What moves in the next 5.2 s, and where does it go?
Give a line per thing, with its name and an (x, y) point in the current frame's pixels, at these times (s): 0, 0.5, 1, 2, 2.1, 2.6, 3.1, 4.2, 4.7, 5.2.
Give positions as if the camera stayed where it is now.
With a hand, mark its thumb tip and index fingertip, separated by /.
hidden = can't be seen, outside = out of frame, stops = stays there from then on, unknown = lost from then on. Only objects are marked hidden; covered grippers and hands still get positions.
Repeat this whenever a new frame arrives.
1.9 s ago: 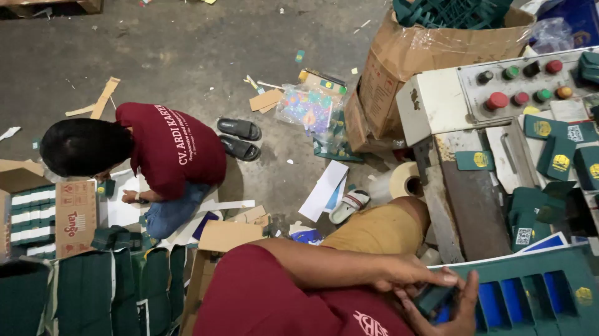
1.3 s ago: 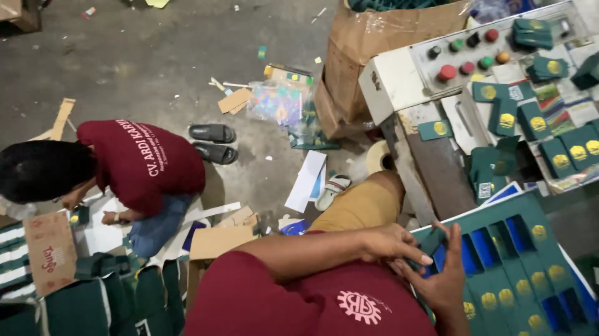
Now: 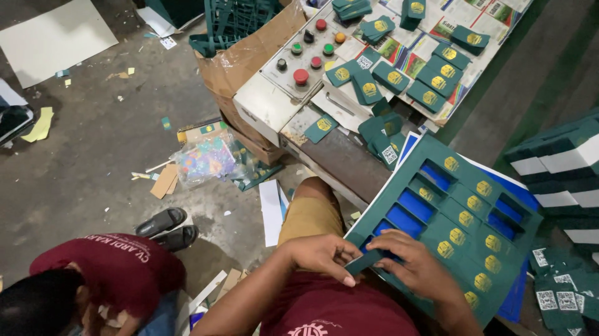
small stack of green tags with gold logo: (364, 261) (373, 229) (371, 227) (403, 65) (401, 65) (397, 74) (396, 75) (398, 71) hidden hidden
left hand: (351, 284)/(364, 273) (349, 240)/(345, 230) (348, 240)/(348, 225) (332, 202)/(305, 185) (332, 203)/(305, 185) (333, 203)/(305, 186) (331, 203)/(303, 186) (331, 203)/(303, 189) (319, 196)/(296, 181) (314, 191)/(309, 181)
right hand: (379, 264)/(372, 247) (395, 239)/(396, 219) (396, 232)/(395, 218) (419, 65)/(419, 66) (414, 64)/(415, 66) (408, 74)/(413, 74) (407, 77)/(411, 71) (437, 136)/(439, 128) (471, 197)/(471, 189) (453, 209)/(455, 201)

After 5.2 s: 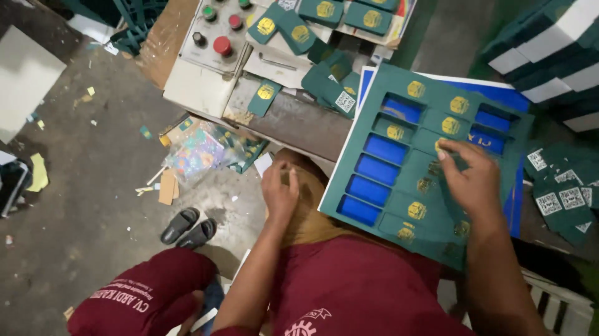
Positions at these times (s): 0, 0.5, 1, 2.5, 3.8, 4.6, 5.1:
thin green tag with gold logo and QR code: (393, 130) (393, 130) (393, 130) (408, 127) (383, 91) outside outside
left hand: (292, 171)/(284, 162) (362, 154)/(355, 128) (359, 155)/(351, 121) (367, 126)/(371, 117) (380, 100)/(373, 94) outside outside
right hand: (443, 151)/(445, 141) (395, 119)/(394, 109) (406, 114)/(408, 105) (424, 116)/(423, 113) (443, 104)/(421, 104) (433, 108)/(417, 110) (429, 107)/(412, 109)

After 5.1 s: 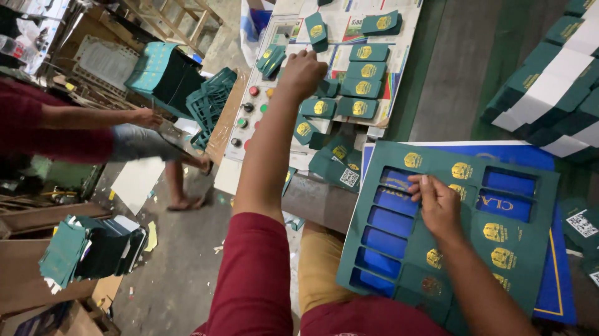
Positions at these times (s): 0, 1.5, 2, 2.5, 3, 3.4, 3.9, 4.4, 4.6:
thin green tag with gold logo and QR code: (326, 88) (318, 109) stops
left hand: (313, 74)/(318, 76) (382, 205)/(377, 197) (386, 202)/(384, 192) (383, 158)/(363, 145) (378, 152)/(366, 152) (387, 148)/(382, 155) (388, 147)/(380, 148) stops
right hand: (424, 177)/(411, 179) (472, 148)/(445, 152) (458, 112)/(434, 117) (451, 115)/(429, 124) (453, 116)/(431, 124) (456, 117)/(433, 124) (443, 115)/(429, 121) (406, 132)/(407, 140) (402, 135)/(405, 143)

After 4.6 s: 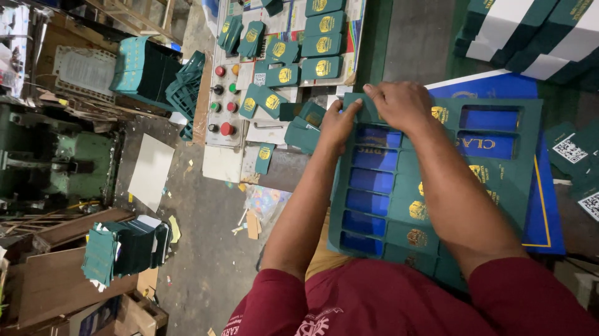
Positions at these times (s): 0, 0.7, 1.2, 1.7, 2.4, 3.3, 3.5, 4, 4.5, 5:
small stack of green tags with gold logo: (373, 111) (373, 111) (373, 111) (375, 110) (377, 113) (379, 114) (382, 117) (382, 115) (384, 116) (369, 141)
left hand: (359, 101)/(355, 104) (358, 106)/(354, 107) (352, 100)/(354, 112) (355, 98)/(364, 103) (359, 102)/(363, 108) (364, 95)/(375, 107) (367, 92)/(385, 104) (363, 98)/(359, 104) (390, 125)/(371, 123) (394, 129)/(382, 127)
right hand: (366, 86)/(375, 94) (366, 86)/(373, 91) (366, 85)/(371, 95) (375, 77)/(379, 93) (372, 82)/(377, 93) (382, 76)/(369, 68) (388, 77)/(368, 77) (387, 72)/(366, 80) (379, 78)/(366, 79) (393, 72)/(371, 76)

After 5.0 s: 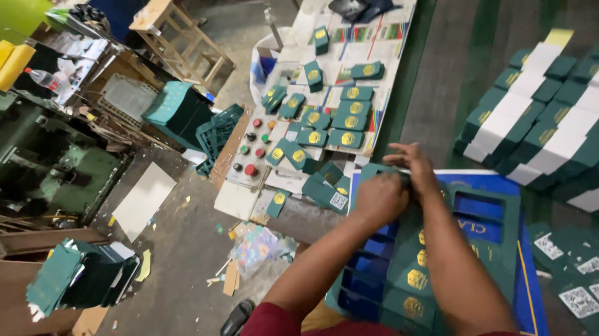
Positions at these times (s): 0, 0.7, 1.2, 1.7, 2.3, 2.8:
small stack of green tags with gold logo: (386, 193) (366, 216) (371, 263) (367, 278) (367, 277) (407, 255)
stack of green die-cut sheets: (426, 254) (403, 251) stops
left hand: (404, 189)/(395, 186) (361, 223)/(351, 218) (358, 276)/(351, 272) (352, 289)/(351, 280) (352, 283)/(347, 283) (391, 264)/(382, 247)
right hand: (408, 147)/(388, 148) (428, 141)/(403, 145) (421, 149)/(414, 155) (508, 110)/(480, 108) (463, 121)/(443, 124) (411, 270)/(407, 244)

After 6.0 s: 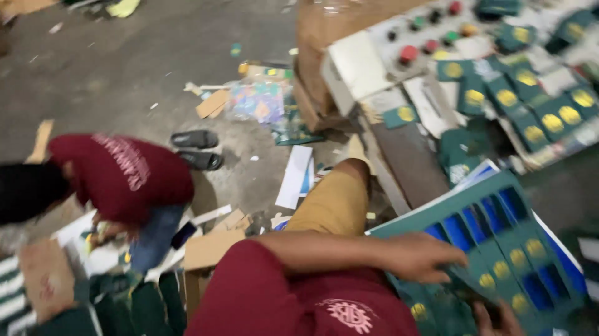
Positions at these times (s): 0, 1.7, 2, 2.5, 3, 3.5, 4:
small stack of green tags with gold logo: (471, 287) (435, 257) (445, 253) (427, 221) (414, 216) (410, 216) (466, 214)
left hand: (444, 283)/(461, 269) (467, 217)/(473, 166) (436, 235)/(419, 237) (406, 217)/(404, 213) (394, 212)/(389, 203) (393, 211)/(392, 201) (377, 197)/(368, 170)
right hand: (474, 306)/(480, 301) (452, 283)/(450, 270) (462, 268)/(460, 252) (455, 238)/(446, 224) (431, 228)/(431, 224) (426, 233)/(426, 226) (476, 234)/(484, 223)

